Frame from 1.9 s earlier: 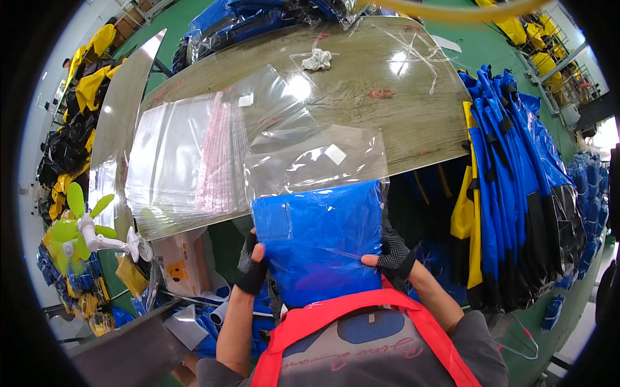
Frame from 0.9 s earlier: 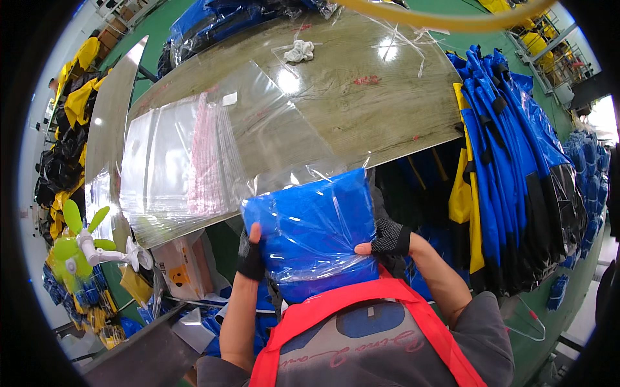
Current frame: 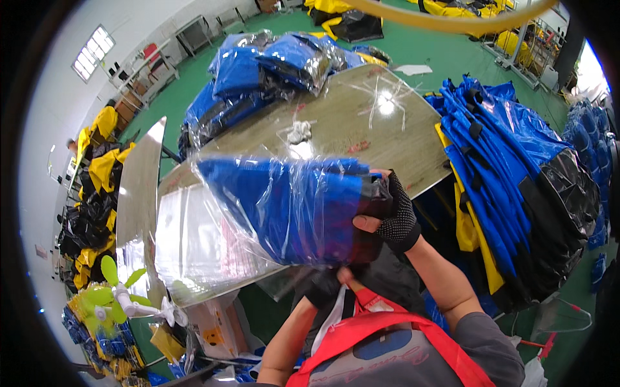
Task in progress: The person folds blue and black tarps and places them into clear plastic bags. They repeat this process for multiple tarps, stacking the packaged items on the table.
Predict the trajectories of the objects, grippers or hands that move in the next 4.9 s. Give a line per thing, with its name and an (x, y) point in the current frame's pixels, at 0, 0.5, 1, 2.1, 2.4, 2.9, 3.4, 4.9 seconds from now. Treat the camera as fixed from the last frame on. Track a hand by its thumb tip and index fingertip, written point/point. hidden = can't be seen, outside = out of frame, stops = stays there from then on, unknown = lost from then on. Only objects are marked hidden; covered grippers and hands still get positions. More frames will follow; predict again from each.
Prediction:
blue and black tarp: (300, 211) (327, 191) (312, 200) (313, 265) (313, 265) (313, 265) (321, 271) hidden
clear plastic bag: (286, 211) (323, 192) (309, 193) (311, 243) (311, 243) (306, 241) (320, 265) hidden
blue and black tarp: hidden hidden hidden hidden hidden (462, 120) (462, 120) (561, 159)
thin adhesive backing strip: hidden hidden hidden (248, 198) (321, 122) hidden hidden hidden
left hand: (359, 281)/(359, 266) (292, 235)/(256, 188) (215, 205)/(233, 189) (251, 201)/(263, 199) (243, 204)/(256, 200) (221, 219)/(233, 208) (266, 246)/(261, 222) (354, 167)/(363, 173)
right hand: (352, 224)/(364, 175) (402, 160)/(394, 138) (380, 135)/(372, 130) (254, 200)/(255, 194) (301, 92)/(304, 90) (334, 153)/(324, 159) (334, 250)/(317, 231) (521, 146)/(523, 149)

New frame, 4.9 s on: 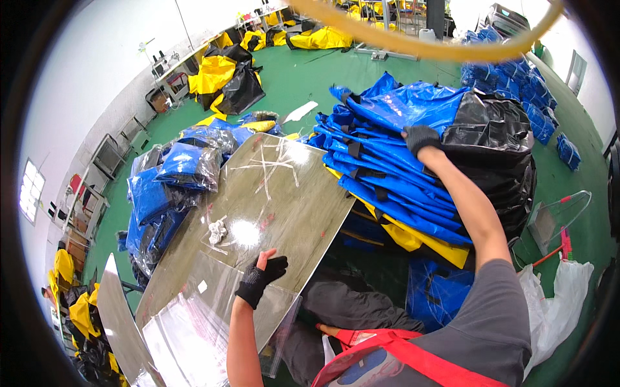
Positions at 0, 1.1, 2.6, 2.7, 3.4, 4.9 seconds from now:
blue and black tarp: (446, 116) (391, 223) (261, 317) (265, 318) (259, 320) (262, 309)
left hand: (260, 251)/(274, 249) (289, 232)/(280, 234) (272, 292)/(257, 274) (271, 298)/(256, 280) (194, 323)/(176, 302) (247, 357)/(226, 337)
right hand: (403, 133)/(407, 133) (319, 319)/(296, 300) (337, 252)/(322, 243) (341, 252)/(327, 242) (308, 256)/(292, 239) (280, 257)/(284, 248)

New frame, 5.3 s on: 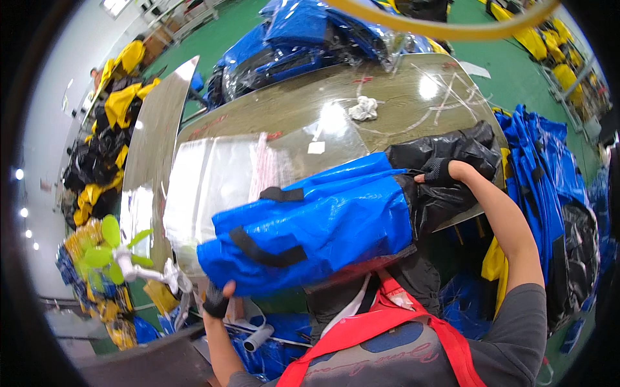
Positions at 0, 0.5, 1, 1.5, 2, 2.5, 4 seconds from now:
blue and black tarp: (344, 211) (356, 217) (354, 229) (338, 198) (351, 198) (356, 218) (353, 215)
left hand: (234, 276)/(223, 259) (231, 301)/(226, 267) (257, 292)/(273, 257) (225, 248)/(250, 234) (250, 278)/(239, 261) (230, 256)/(229, 258) (422, 197)/(409, 167)
right hand: (416, 181)/(424, 180) (362, 287)/(358, 259) (368, 294)/(365, 281) (324, 178)/(332, 173) (468, 190)/(459, 156) (431, 184)/(439, 184) (449, 177)/(448, 159)

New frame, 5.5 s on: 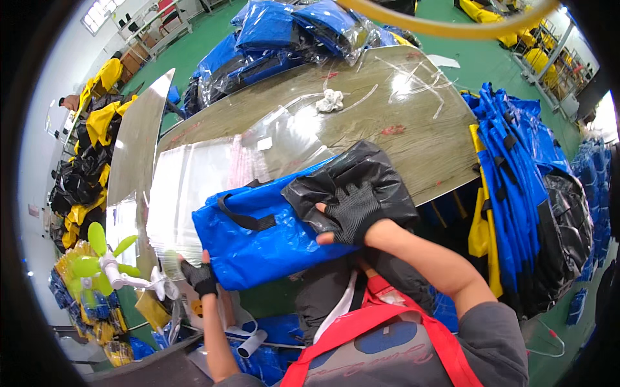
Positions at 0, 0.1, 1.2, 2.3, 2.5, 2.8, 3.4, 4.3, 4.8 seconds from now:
blue and black tarp: (300, 218) (294, 222) (331, 208) (345, 195) (350, 190) (407, 182) (410, 215) (399, 252) (342, 271)
clear plastic bag: hidden hidden hidden (300, 165) (300, 165) (300, 165) (300, 165) (310, 190) (293, 197)
left hand: (208, 245)/(187, 244) (203, 263)/(192, 265) (376, 176)/(355, 161) (314, 181)/(298, 168) (322, 195)/(314, 185) (412, 213)/(408, 175) (324, 110)/(320, 105) (321, 221)/(324, 205) (311, 249)/(313, 228)
right hand: (324, 248)/(322, 204) (310, 243)/(315, 207) (333, 264)/(332, 257) (385, 225)/(387, 200) (400, 214)/(405, 191) (442, 218)/(426, 206) (445, 241)/(438, 226) (446, 256)/(434, 241) (390, 250)/(392, 223)

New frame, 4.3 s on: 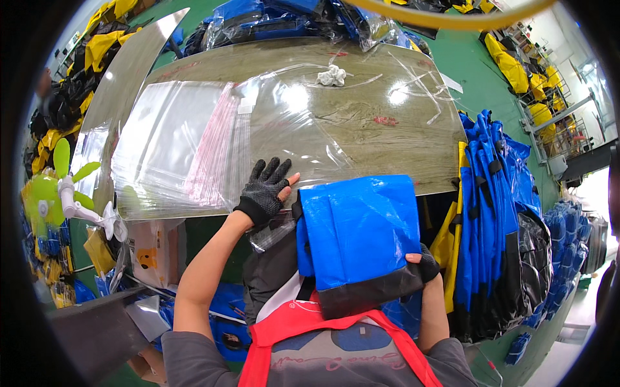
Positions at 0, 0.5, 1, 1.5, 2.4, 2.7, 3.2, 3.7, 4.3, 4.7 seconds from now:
blue and black tarp: (360, 242) (300, 246) (304, 247) (293, 249) (293, 250) (297, 250) (310, 250) (315, 246) (325, 251) (323, 255)
clear plastic bag: (291, 150) (275, 146) (296, 131) (292, 134) (297, 138) (292, 150) (291, 184) (298, 208) (320, 217) (317, 232)
left hand: (289, 190)/(296, 175) (274, 215)/(281, 193) (263, 224)/(257, 197) (235, 222)/(221, 200) (242, 219)/(235, 207) (248, 223)/(247, 216) (267, 241)/(263, 224) (270, 278)/(267, 245) (292, 279)/(272, 247) (286, 260)/(290, 241)
right hand: (408, 257)/(398, 240) (355, 235)/(362, 210) (349, 186)/(345, 185) (336, 208)/(350, 200) (349, 213)/(347, 210) (364, 216)/(358, 205) (360, 245)/(357, 229) (358, 270)/(352, 246) (371, 241)/(362, 215) (363, 253)/(359, 226)

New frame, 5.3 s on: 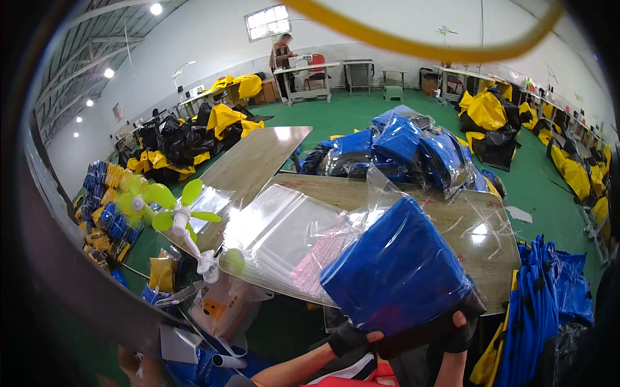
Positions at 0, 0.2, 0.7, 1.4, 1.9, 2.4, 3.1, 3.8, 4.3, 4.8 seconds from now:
blue and black tarp: (402, 276) (425, 276) (447, 245) (438, 214) (436, 210) (444, 240) (404, 339) (378, 350) (369, 336) (395, 330)
clear plastic bag: (392, 256) (410, 261) (433, 216) (426, 194) (431, 189) (428, 229) (405, 333) (380, 344) (371, 331) (399, 322)
left hand: (379, 334)/(378, 312) (374, 332)/(377, 301) (407, 275)/(387, 244) (418, 291)/(409, 275) (407, 315)/(410, 291) (406, 328)/(408, 301) (385, 322)/(380, 300) (331, 311)/(342, 315) (316, 295)/(330, 299) (298, 278)/(313, 270)
right hand: (461, 313)/(463, 291) (473, 316)/(479, 292) (493, 301)/(497, 279) (471, 274)/(457, 258) (453, 264)/(448, 251) (473, 281)/(484, 261) (448, 332)/(442, 321) (437, 340)/(440, 337) (420, 335)/(421, 330) (470, 318)/(466, 318)

